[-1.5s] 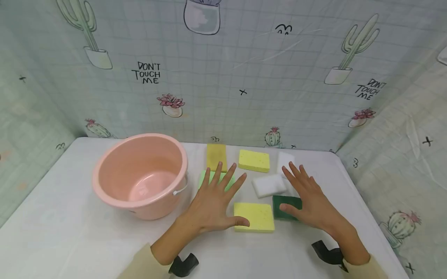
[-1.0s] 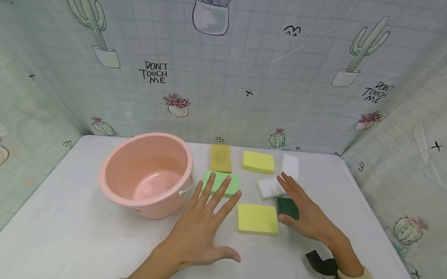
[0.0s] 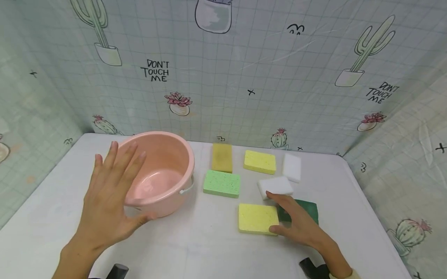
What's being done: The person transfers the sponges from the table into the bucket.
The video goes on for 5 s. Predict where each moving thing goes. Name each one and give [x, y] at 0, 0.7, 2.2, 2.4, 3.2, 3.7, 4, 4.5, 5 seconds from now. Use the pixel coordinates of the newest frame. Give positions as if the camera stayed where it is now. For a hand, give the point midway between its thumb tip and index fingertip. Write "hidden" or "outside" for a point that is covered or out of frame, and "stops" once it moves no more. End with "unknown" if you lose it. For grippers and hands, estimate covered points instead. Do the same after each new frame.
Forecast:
large yellow sponge: [258, 219] [258, 219] [259, 219] [259, 219] [256, 206] [247, 189] [237, 179] [202, 162] [167, 160]
left hand: [147, 183] [112, 160] [117, 169] stops
right hand: [267, 211] [266, 220] [267, 220] [267, 220] [265, 208] [259, 191] [249, 182] [216, 168] [182, 160]

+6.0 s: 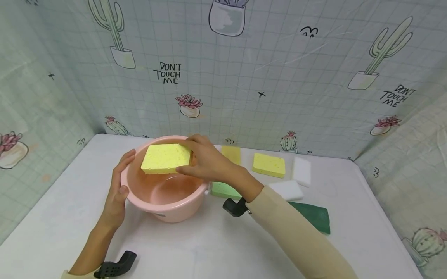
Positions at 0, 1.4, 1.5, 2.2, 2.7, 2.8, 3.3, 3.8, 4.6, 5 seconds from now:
large yellow sponge: [166, 158] [175, 190] stops
light green sponge: [226, 191] [226, 191] [226, 191] [226, 191] [226, 191] [226, 191] [226, 191] [226, 191] [234, 187] [234, 187]
right hand: [175, 158] [195, 158] [202, 158] [226, 163] [236, 178] [238, 181] [243, 186] [243, 188] [244, 191] [244, 192]

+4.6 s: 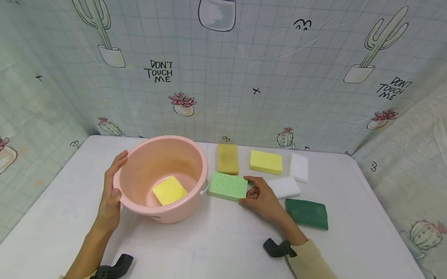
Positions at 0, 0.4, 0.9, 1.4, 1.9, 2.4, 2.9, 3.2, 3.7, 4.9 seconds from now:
light green sponge: [228, 187] [228, 187] [233, 181] [239, 165] [239, 152] [217, 150] [192, 154] [178, 157] [159, 166] [157, 163]
right hand: [241, 190] [241, 191] [247, 184] [255, 170] [256, 157] [236, 154] [210, 156] [197, 158] [177, 164] [171, 161]

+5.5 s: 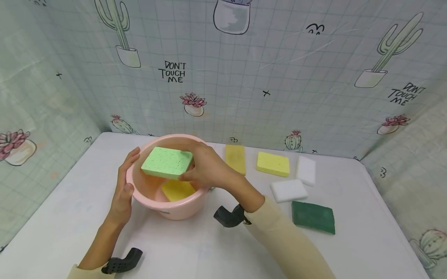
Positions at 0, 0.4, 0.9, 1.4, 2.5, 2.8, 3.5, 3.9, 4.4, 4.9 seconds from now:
light green sponge: [167, 163] [167, 163] [175, 186] stops
right hand: [171, 163] [170, 162] [179, 161] [200, 158] [233, 161] [233, 162] [233, 164] [232, 164] stops

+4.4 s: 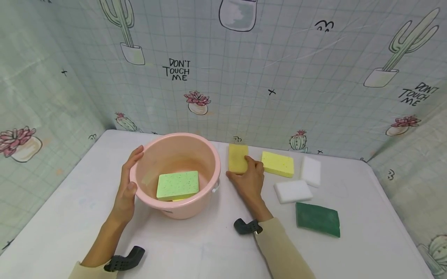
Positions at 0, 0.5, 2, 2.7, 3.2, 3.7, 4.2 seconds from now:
mustard yellow sponge: [238, 158] [237, 159] [230, 140] [215, 139] [197, 145] [182, 153] [176, 164]
right hand: [235, 165] [237, 167] [237, 151] [225, 150] [210, 155] [195, 163] [187, 171]

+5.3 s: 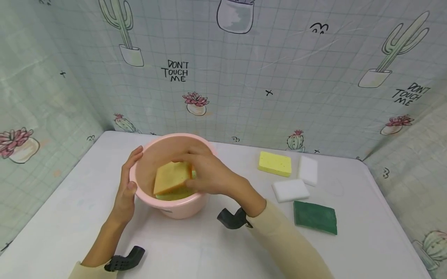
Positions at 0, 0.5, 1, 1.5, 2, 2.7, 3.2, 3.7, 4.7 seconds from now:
right hand: [177, 172] [172, 173] [181, 162] [215, 158] [256, 155] [286, 158] [284, 164] [281, 166] [279, 170]

